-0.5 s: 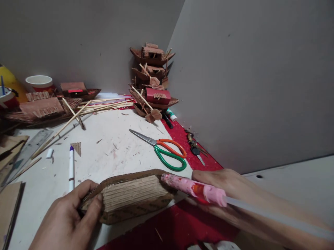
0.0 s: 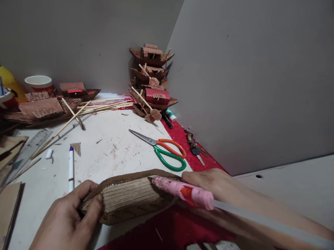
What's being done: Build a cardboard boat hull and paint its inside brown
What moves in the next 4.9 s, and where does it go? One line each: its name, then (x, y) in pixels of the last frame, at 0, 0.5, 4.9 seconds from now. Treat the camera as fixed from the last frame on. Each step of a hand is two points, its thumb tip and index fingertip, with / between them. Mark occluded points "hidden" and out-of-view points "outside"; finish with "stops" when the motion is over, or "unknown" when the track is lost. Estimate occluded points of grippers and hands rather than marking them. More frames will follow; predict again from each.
cardboard boat hull: (130, 197) (125, 189) outside
pink hot glue gun: (183, 192) (142, 205) (231, 159)
left hand: (105, 197)/(106, 197) (102, 197)/(105, 208) (229, 212)/(196, 185)
right hand: (176, 189)/(196, 202) (147, 209)/(153, 212) (227, 197)/(216, 169)

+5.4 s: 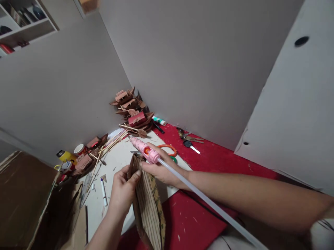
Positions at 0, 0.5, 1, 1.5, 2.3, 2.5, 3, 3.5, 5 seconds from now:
cardboard boat hull: (148, 206) (150, 203) (149, 197) (153, 204) (155, 207) (154, 207) (155, 207) (148, 204) (136, 196)
pink hot glue gun: (147, 156) (147, 154) (151, 154) (148, 160) (146, 161) (147, 161) (147, 162) (152, 164) hidden
left hand: (144, 171)/(144, 165) (146, 169)/(146, 163) (139, 167)/(138, 160) (139, 167)/(138, 165) (141, 168)/(141, 168) (139, 169)/(140, 168) (134, 166)/(134, 166) (127, 163)/(125, 163) (112, 161)/(109, 161)

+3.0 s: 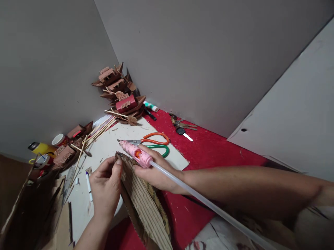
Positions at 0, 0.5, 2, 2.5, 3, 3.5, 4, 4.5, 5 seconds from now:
cardboard boat hull: (145, 205) (137, 202) (123, 194) (101, 207) (136, 210) (144, 210) (147, 202) (147, 199) (153, 203)
pink hot glue gun: (136, 153) (141, 157) hidden (134, 165) (129, 156) stops
left hand: (121, 160)/(121, 159) (112, 158)/(110, 157) (92, 156)/(90, 156) (72, 159)/(68, 158) (109, 164)/(107, 164) (120, 166)/(116, 166) (125, 168)/(126, 166) (126, 164)/(128, 162) (134, 168)/(134, 166)

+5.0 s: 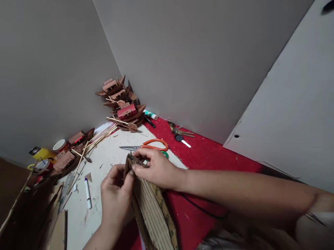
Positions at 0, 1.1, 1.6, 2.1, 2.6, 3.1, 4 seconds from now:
cardboard boat hull: (152, 207) (146, 203) (143, 197) (143, 202) (141, 197) (136, 172) (133, 148)
left hand: (134, 171)/(134, 170) (128, 167)/(127, 163) (128, 167)/(126, 161) (131, 169)/(132, 170) (130, 166)/(132, 160) (134, 171)/(136, 166) (126, 167)/(124, 162)
right hand: (135, 167)/(130, 163) (133, 160)/(129, 151) (136, 162)/(135, 162) (138, 165)/(141, 168) (137, 159)/(139, 160) (137, 151)/(135, 146) (135, 139)/(136, 133)

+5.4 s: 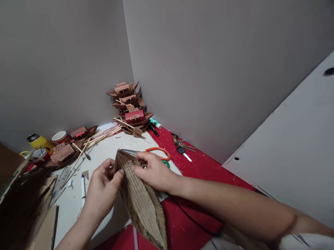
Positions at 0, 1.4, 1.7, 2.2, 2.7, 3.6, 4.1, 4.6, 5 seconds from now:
cardboard boat hull: (142, 200) (145, 210) (147, 214) (149, 214) (146, 210) (102, 197) (125, 203) (131, 202) (130, 203)
pink hot glue gun: (159, 187) (159, 187) (159, 187) (159, 187) (159, 187) (141, 173) (138, 168) (136, 165) (137, 171)
left hand: (125, 169)/(124, 169) (133, 169)/(133, 177) (135, 173)/(136, 180) (136, 175)/(135, 182) (134, 170)/(133, 172) (94, 158)/(96, 152) (122, 171)/(125, 166) (124, 176)/(122, 167) (125, 175)/(122, 167)
right hand: (135, 168)/(134, 169) (133, 169)/(128, 163) (135, 165)/(131, 169) (137, 167)/(132, 168) (136, 164)/(130, 159) (149, 175)/(145, 175) unknown

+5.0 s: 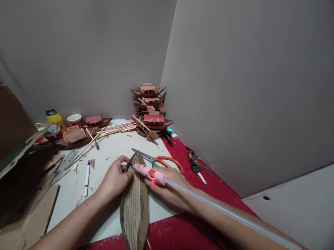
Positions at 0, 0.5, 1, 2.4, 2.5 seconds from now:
cardboard boat hull: (135, 205) (137, 202) (135, 197) (168, 218) (168, 218)
pink hot glue gun: (150, 174) (151, 177) (166, 160) stops
left hand: (134, 173)/(132, 165) (136, 176)/(136, 166) (135, 173)/(135, 160) (145, 172)/(141, 169) (146, 172)/(142, 170)
right hand: (147, 181)/(151, 183) (149, 183)/(153, 189) (160, 166)/(154, 159) (157, 180)/(152, 183) (157, 181)/(154, 186)

